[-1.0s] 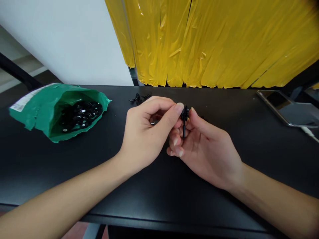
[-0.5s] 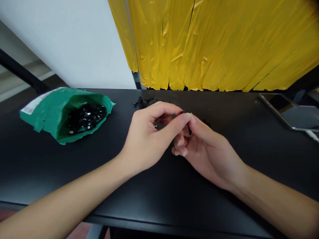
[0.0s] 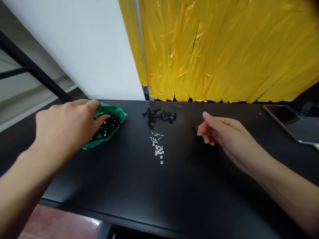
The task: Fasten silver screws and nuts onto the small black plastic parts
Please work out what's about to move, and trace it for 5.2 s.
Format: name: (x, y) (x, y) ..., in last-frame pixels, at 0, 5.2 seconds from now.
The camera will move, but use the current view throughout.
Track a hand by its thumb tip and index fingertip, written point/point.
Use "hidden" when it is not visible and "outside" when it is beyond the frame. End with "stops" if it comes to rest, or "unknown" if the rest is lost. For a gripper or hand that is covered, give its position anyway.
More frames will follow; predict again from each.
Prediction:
right hand: (201, 113)/(201, 132) (199, 136)/(193, 136)

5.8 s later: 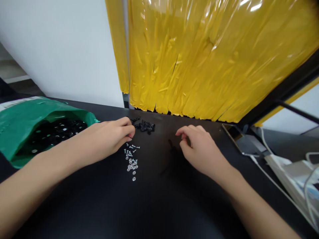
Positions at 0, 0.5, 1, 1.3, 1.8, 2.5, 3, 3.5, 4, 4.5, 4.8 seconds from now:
small black plastic clip: hidden (156, 130) (156, 133) (155, 138) (156, 139) (158, 144) (157, 147) (155, 148) (156, 143) (155, 146) (155, 149)
flat black plastic link: hidden hidden hidden (165, 133) (166, 142) (168, 145) (168, 146) (165, 147) (162, 143) (161, 147) (160, 151)
right hand: (186, 140)/(177, 137) (173, 140)/(172, 137) (173, 139)/(171, 143) (170, 136)/(165, 129) (164, 145)/(161, 144) (164, 146)/(163, 147) (163, 146)/(164, 145) (163, 148)/(162, 146) (166, 146)/(160, 145) (162, 150)/(164, 148) (160, 154)/(163, 158)

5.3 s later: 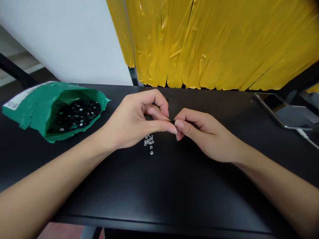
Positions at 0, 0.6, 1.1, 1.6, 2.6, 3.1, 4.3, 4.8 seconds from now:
small black plastic clip: (171, 122) (174, 102) (131, 68) (155, 79) (159, 90) (162, 96) (163, 98) (163, 99)
left hand: (177, 131)/(166, 119) (183, 106)/(185, 106) (148, 68)/(149, 76) (161, 84)/(163, 83) (163, 94)/(163, 95) (167, 98)/(168, 98) (165, 103)/(165, 101) (163, 104)/(165, 102)
right hand: (173, 126)/(179, 137) (179, 106)/(174, 118) (160, 133)/(150, 125) (154, 140)/(142, 130) (159, 133)/(160, 136) (150, 145)/(147, 139) (155, 137)/(155, 142) (152, 142)/(150, 146)

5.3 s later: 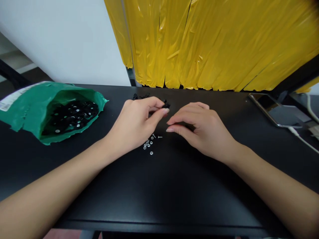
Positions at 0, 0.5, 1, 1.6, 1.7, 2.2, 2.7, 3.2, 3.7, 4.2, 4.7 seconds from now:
small black plastic clip: (166, 106) (170, 115) (172, 116) (172, 118) (172, 119) (174, 113) (175, 114) (169, 129) (171, 129) (167, 130) (170, 118)
left hand: (167, 111)/(166, 113) (171, 118)/(168, 124) (173, 121)/(170, 126) (173, 122)/(169, 126) (173, 123)/(169, 126) (174, 117)/(171, 120) (176, 116)/(174, 122) (172, 133)/(165, 145) (180, 124)/(166, 143) (176, 132)/(167, 138) (172, 116)/(171, 123)
right hand: (168, 129)/(169, 130) (175, 117)/(173, 116) (177, 117)/(175, 118) (175, 120)/(172, 116) (174, 121)/(172, 117) (177, 117)/(174, 113) (179, 119)/(174, 116) (175, 132)/(177, 143) (183, 134)/(182, 147) (175, 134)/(176, 145) (182, 120)/(171, 122)

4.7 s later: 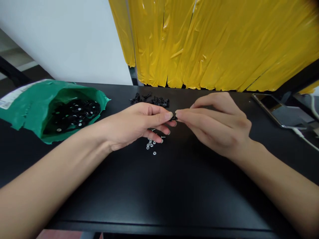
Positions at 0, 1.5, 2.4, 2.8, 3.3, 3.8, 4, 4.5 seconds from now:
small black plastic clip: (174, 117) (169, 110) (173, 117) (175, 118) stops
small silver screw: hidden (173, 111) (174, 118) (176, 118) (177, 118) (178, 118) (179, 118) hidden
left hand: (176, 115)/(175, 122) (169, 110)/(169, 114) (174, 117)/(177, 122) (175, 118)/(178, 124) stops
right hand: (186, 120)/(176, 121) (175, 116)/(174, 112) (175, 120)/(174, 118) (176, 122)/(177, 120) (181, 122)/(174, 122) (181, 122)/(175, 123) (179, 125)/(175, 120) (180, 121)/(176, 122)

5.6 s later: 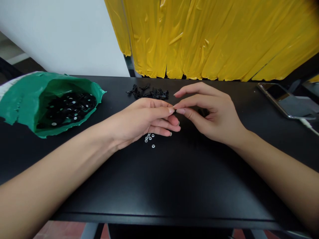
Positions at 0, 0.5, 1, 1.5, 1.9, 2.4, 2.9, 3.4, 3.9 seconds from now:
small black plastic clip: (175, 110) (175, 111) (175, 110) (176, 109) (177, 106) (177, 102) (178, 112) (179, 112) (181, 117)
flat black plastic link: hidden hidden (161, 115) (170, 112) (166, 107) (162, 101) (164, 111) (163, 111) (165, 114)
left hand: (177, 110)/(178, 116) (177, 109)/(179, 116) (173, 109)/(176, 117) (175, 101)/(178, 118) (180, 98)/(173, 118) (177, 108)/(176, 104) (177, 115)/(179, 115) (177, 116)/(175, 117) (180, 121)/(176, 118)
right hand: (181, 110)/(174, 112) (181, 111)/(174, 111) (179, 115)/(170, 105) (178, 113)/(175, 105) (177, 113)/(176, 102) (182, 103)/(179, 97) (177, 111)/(177, 112) (179, 108)/(179, 112) (178, 114)/(179, 118)

